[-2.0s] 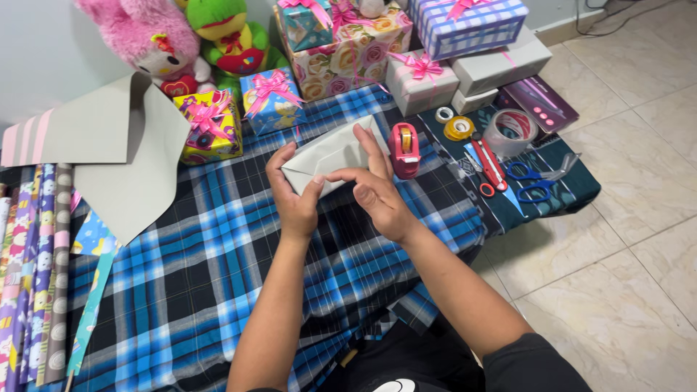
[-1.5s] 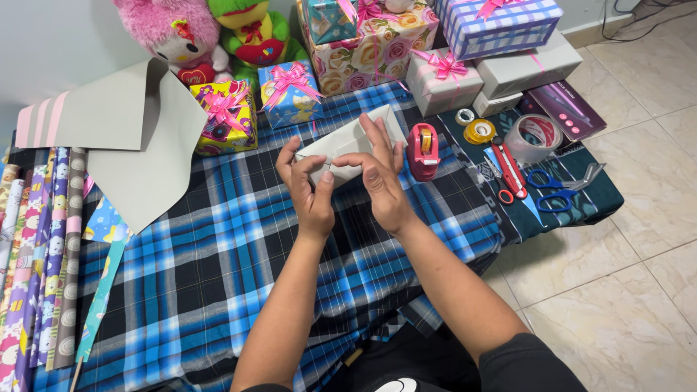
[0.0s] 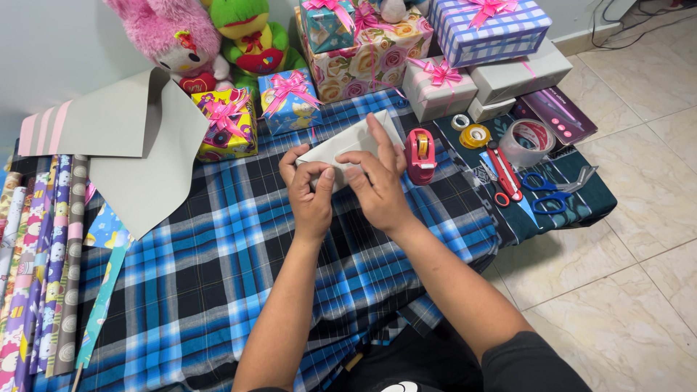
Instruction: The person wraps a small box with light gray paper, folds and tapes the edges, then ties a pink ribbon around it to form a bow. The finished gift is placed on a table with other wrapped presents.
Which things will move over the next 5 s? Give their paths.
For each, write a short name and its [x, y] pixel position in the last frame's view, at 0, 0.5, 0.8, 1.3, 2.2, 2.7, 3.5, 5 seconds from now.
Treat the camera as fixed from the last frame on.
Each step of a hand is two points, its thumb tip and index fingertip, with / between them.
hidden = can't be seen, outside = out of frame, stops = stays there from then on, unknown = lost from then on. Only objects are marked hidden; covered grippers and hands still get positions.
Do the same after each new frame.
left hand: [332, 171]/[329, 171] [333, 170]/[330, 170] [332, 171]/[330, 169] [333, 171]/[330, 169] [334, 172]/[323, 161] [337, 180]/[320, 157] [340, 179]/[320, 157] [343, 185]/[323, 165]
right hand: [348, 169]/[339, 160] [344, 161]/[355, 133] [342, 175]/[334, 153] [335, 167]/[338, 158] [362, 149]/[343, 158] [367, 139]/[344, 153] [348, 150]/[339, 154] [343, 140]/[357, 133]

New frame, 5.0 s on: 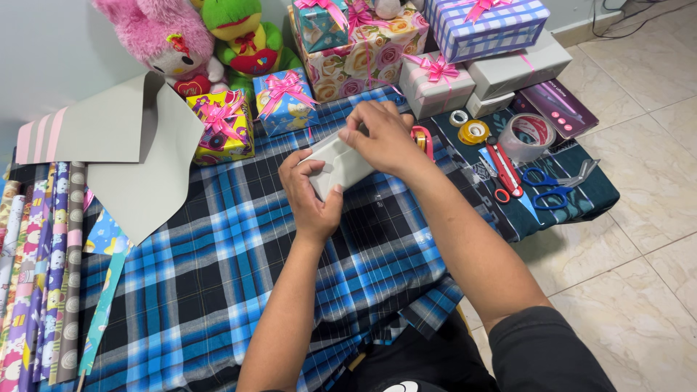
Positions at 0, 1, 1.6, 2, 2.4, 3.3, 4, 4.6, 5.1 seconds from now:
gray wrapped box with pink stripes: [342, 160] [342, 162] [338, 161] [342, 158] [342, 162] [346, 171] [349, 173] [336, 150] [338, 151]
left hand: [340, 185]/[318, 165] [302, 182]/[301, 148] [326, 189]/[299, 150] [332, 187]/[306, 154] [335, 193]/[307, 161] [310, 192]/[296, 161] [297, 184]/[290, 163] [300, 174]/[291, 162] [306, 177]/[293, 163]
right hand: [338, 138]/[353, 131] [414, 136]/[382, 127] [374, 173]/[377, 128] [438, 168]/[437, 163] [428, 162]/[434, 150] [397, 182]/[399, 164] [398, 185]/[403, 174] [391, 168]/[389, 155] [392, 180]/[392, 163]

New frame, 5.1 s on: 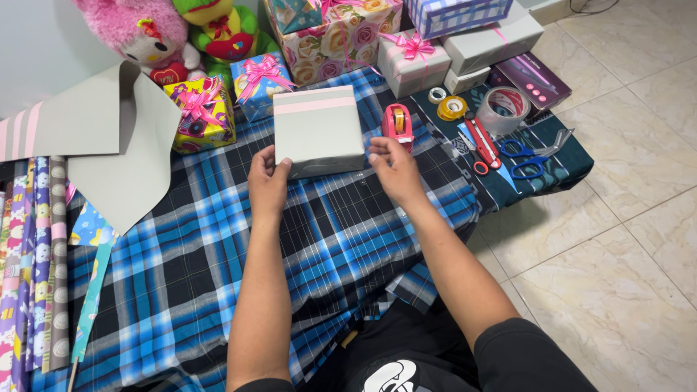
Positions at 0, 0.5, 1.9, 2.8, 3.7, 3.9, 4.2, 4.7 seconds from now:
piece of clear tape: hidden hidden [414, 138] [414, 140] [348, 181] [348, 178] [351, 177] [365, 167]
left hand: [287, 159]/[275, 146] [302, 161]/[282, 153] [299, 160]/[280, 154] [300, 162]/[281, 155] [340, 182]/[339, 168] [339, 178]/[337, 179] [337, 183]/[335, 184] [312, 177]/[286, 141]
right hand: [373, 158]/[373, 141] [400, 129]/[402, 140] [415, 143]/[412, 146] [416, 146]/[420, 144] [368, 175]/[347, 164] [362, 176]/[347, 167] [363, 170]/[361, 156] [371, 158]/[370, 159]

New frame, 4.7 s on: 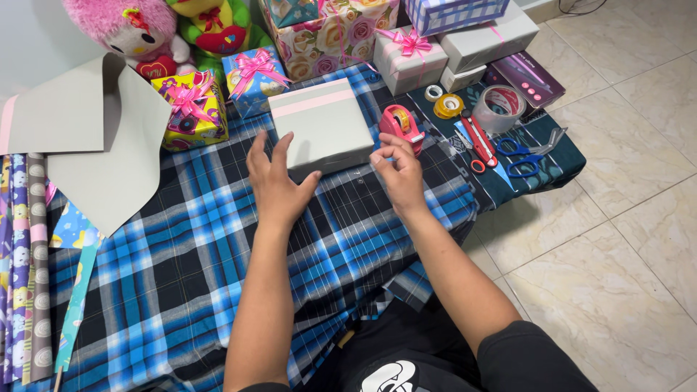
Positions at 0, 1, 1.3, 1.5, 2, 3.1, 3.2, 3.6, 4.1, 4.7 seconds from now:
gray wrapped box with pink stripes: [320, 127] [317, 139] [317, 137] [317, 137] [317, 136] [312, 138] [311, 139] [308, 146] [287, 146] [286, 172]
piece of clear tape: [367, 166] [332, 163] [335, 163] [336, 162] [338, 161] hidden hidden hidden hidden hidden
left hand: [313, 175]/[288, 138] [312, 164]/[297, 147] [318, 162]/[295, 149] [326, 163]/[296, 149] [330, 161]/[297, 148] [316, 159]/[295, 154] [301, 154]/[292, 151] [269, 151]/[264, 139] [213, 154]/[241, 153] [238, 174]/[222, 138]
right hand: [374, 157]/[373, 157] [345, 172]/[339, 156] [348, 173]/[341, 156] [350, 172]/[341, 156] [350, 169]/[342, 155] [355, 143]/[357, 124] [363, 143]/[358, 129] [361, 171]/[354, 154] [353, 136]/[356, 111] [354, 137]/[334, 142]

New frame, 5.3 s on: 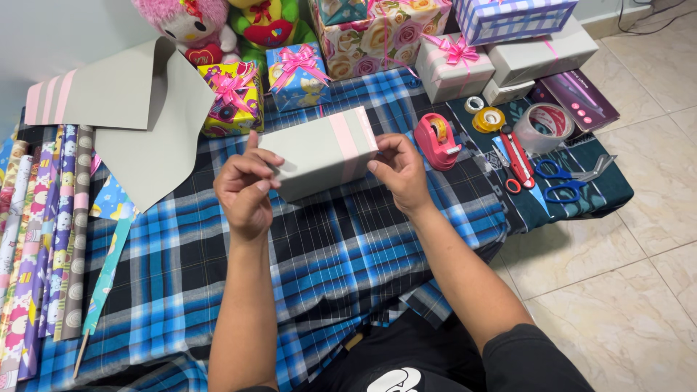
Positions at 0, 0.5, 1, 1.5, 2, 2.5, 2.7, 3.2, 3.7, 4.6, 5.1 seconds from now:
gray wrapped box with pink stripes: [319, 155] [318, 158] [312, 164] [340, 151] [345, 152] stops
loose gray wrapping paper sheet: [139, 119] [139, 119] [139, 119] [139, 119] [139, 119] [139, 119] [139, 119] [139, 119] [100, 118] outside outside
pink pull-bow ribbon: hidden hidden hidden hidden hidden hidden hidden hidden hidden [124, 81] [137, 89]
left hand: [265, 179]/[264, 174] [281, 151]/[266, 143] [265, 152]/[276, 156] [302, 159]/[294, 147] [313, 154]/[292, 141] [305, 160]/[289, 145] [303, 160]/[290, 145] [282, 164]/[259, 143] [132, 143]/[132, 141] [24, 208]/[45, 204] [9, 206]/[34, 203]
right hand: [372, 165]/[379, 146] [375, 152]/[373, 123] [392, 157]/[372, 146] [401, 136]/[389, 132] [408, 146]/[398, 135] [401, 148]/[398, 137] [399, 153]/[398, 143] [391, 153]/[388, 147] [237, 163]/[233, 153] [132, 110]/[131, 105] [123, 143]/[107, 126]

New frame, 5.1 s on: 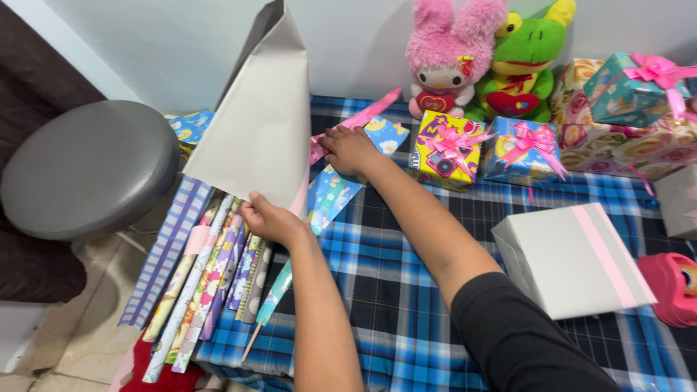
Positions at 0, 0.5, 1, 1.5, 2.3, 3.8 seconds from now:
loose gray wrapping paper sheet: [259, 118] [254, 119] [289, 114] [336, 150] [361, 161] [361, 161]
pink pull-bow ribbon: [362, 118] [383, 139] [372, 138] [440, 134] [500, 192] [546, 225]
left hand: [250, 194]/[265, 197] [252, 195]/[265, 198] [292, 183]/[298, 186] [367, 193]/[360, 186] [505, 194]/[505, 200] [437, 259]/[435, 247]
right hand: [329, 158]/[322, 139] [360, 176]/[358, 171] [398, 149]/[399, 144] [475, 163]/[476, 159] [553, 259]/[540, 240] [654, 181]/[662, 166]

